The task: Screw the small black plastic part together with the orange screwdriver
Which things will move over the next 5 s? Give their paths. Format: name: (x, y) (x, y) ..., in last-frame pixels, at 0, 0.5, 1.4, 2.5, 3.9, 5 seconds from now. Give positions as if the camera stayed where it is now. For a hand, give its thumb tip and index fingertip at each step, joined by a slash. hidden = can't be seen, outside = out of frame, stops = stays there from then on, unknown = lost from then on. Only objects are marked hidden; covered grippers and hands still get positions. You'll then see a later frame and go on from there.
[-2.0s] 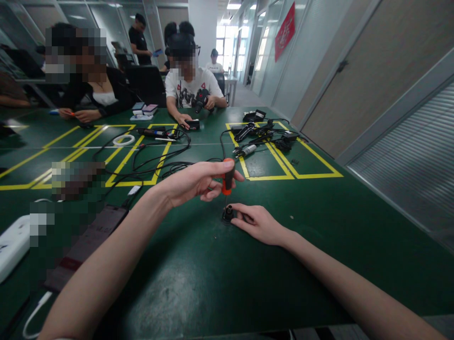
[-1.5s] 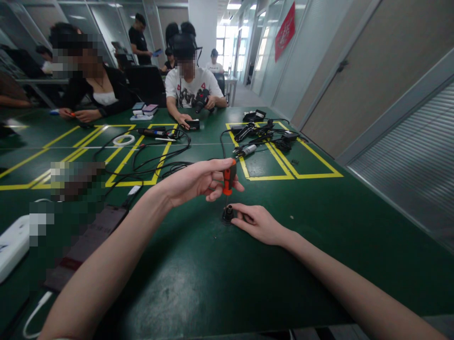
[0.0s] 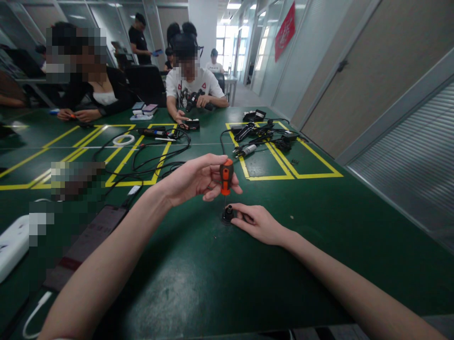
left hand: (234, 157)/(233, 183) (234, 157)/(238, 182) (240, 169)/(239, 188) (235, 152)/(238, 184) (233, 153)/(235, 180) (237, 160)/(240, 182)

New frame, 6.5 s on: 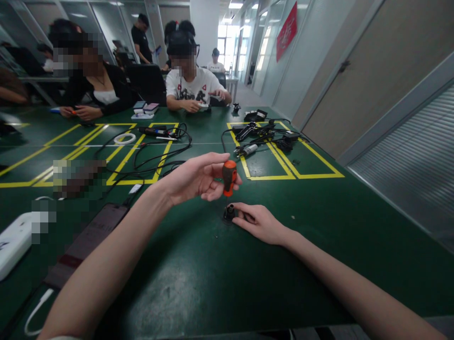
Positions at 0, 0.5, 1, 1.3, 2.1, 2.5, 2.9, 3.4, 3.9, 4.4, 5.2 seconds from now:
left hand: (235, 156)/(235, 182) (245, 168)/(243, 183) (236, 157)/(237, 183) (242, 168)/(242, 182) (239, 164)/(239, 182) (238, 160)/(238, 182) (241, 163)/(239, 182) (241, 163)/(239, 180) (240, 158)/(238, 182) (240, 162)/(238, 181) (233, 153)/(238, 178)

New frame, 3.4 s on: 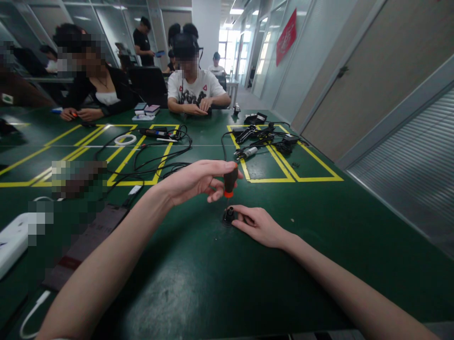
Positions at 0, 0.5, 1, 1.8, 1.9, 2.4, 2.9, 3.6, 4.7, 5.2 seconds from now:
left hand: (241, 166)/(238, 183) (240, 161)/(238, 185) (240, 165)/(238, 184) (233, 156)/(238, 180) (233, 158)/(239, 182) (246, 170)/(238, 189) (238, 159)/(242, 180) (241, 159)/(242, 182) (236, 156)/(237, 183) (243, 165)/(234, 183)

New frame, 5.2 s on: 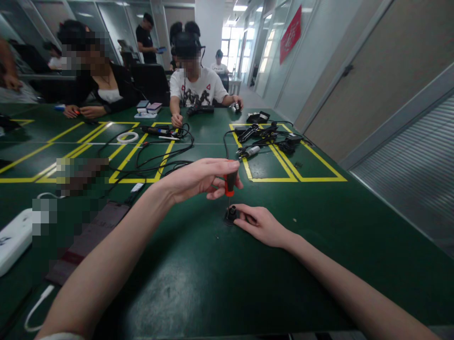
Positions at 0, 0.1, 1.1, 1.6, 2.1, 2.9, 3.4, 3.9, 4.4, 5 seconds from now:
left hand: (247, 163)/(238, 181) (245, 156)/(237, 181) (247, 173)/(230, 175) (239, 175)/(236, 180) (244, 185)/(254, 182) (241, 185)/(246, 182) (234, 184)/(252, 177) (236, 187)/(252, 180) (248, 189)/(252, 173) (243, 187)/(262, 166)
right hand: (233, 221)/(227, 213) (233, 221)/(227, 213) (233, 223)/(227, 210) (238, 222)/(231, 205) (237, 224)/(227, 207) (237, 220)/(227, 207) (235, 222)/(229, 204) (231, 224)/(227, 216) stops

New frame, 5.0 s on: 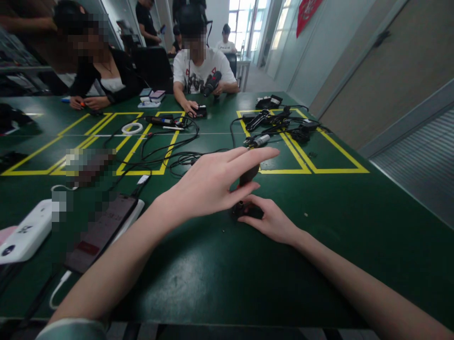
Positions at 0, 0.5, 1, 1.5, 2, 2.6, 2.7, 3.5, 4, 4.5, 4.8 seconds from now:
left hand: (251, 181)/(274, 158) (245, 176)/(272, 148) (244, 183)/(274, 153) (248, 183)/(276, 161) (249, 183)/(269, 163) (254, 183)/(271, 157) (250, 181)/(273, 153) (251, 181)/(271, 156) stops

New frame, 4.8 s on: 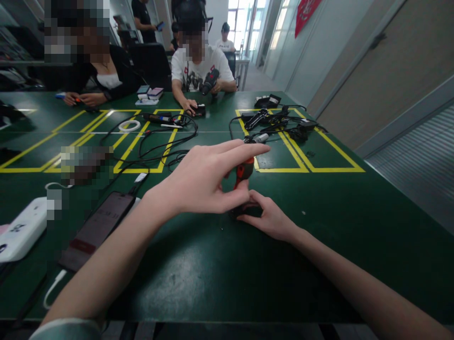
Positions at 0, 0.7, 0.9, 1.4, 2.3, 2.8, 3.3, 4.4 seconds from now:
orange and black screwdriver: (243, 174) (236, 176) (237, 177) (238, 177) (235, 178) (236, 174) (234, 177) hidden
small black plastic part: (245, 211) (243, 209) (244, 210) (247, 213) (246, 209) (245, 209) (245, 210) (260, 218)
left hand: (244, 180)/(268, 155) (251, 180)/(258, 168) (247, 182)/(256, 170) (244, 181)/(249, 174) (242, 176)/(241, 180) (242, 169)/(251, 166) (240, 171)/(250, 172) (274, 187)/(283, 182)

